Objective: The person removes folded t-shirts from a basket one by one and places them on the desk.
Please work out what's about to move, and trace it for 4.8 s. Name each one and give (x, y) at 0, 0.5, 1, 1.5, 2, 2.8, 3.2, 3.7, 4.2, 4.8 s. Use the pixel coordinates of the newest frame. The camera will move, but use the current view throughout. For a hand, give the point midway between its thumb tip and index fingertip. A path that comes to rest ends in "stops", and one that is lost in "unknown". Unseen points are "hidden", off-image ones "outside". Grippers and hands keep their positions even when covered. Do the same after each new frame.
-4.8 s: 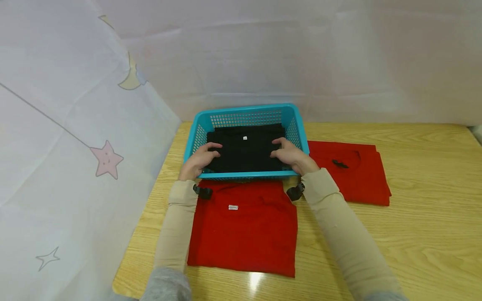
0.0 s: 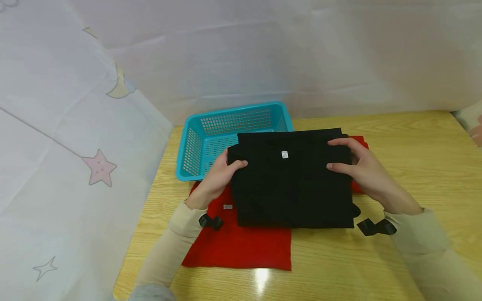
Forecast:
folded black t-shirt: hidden (310, 190) (327, 205) (338, 217) (346, 224) (353, 238) (356, 244) (360, 249) (364, 251) (367, 252)

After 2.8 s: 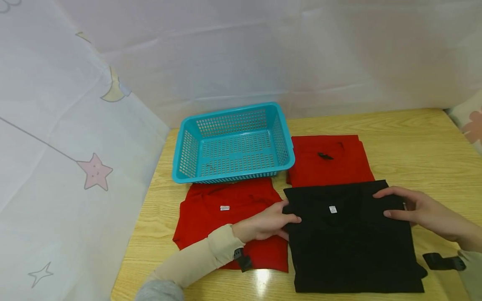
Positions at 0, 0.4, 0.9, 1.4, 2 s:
folded black t-shirt: (349, 237) (352, 243) (357, 247) (360, 250) (363, 250)
left hand: (308, 212) (309, 217) (309, 221) stops
right hand: (386, 205) (387, 209) (390, 216) (393, 221) (395, 224)

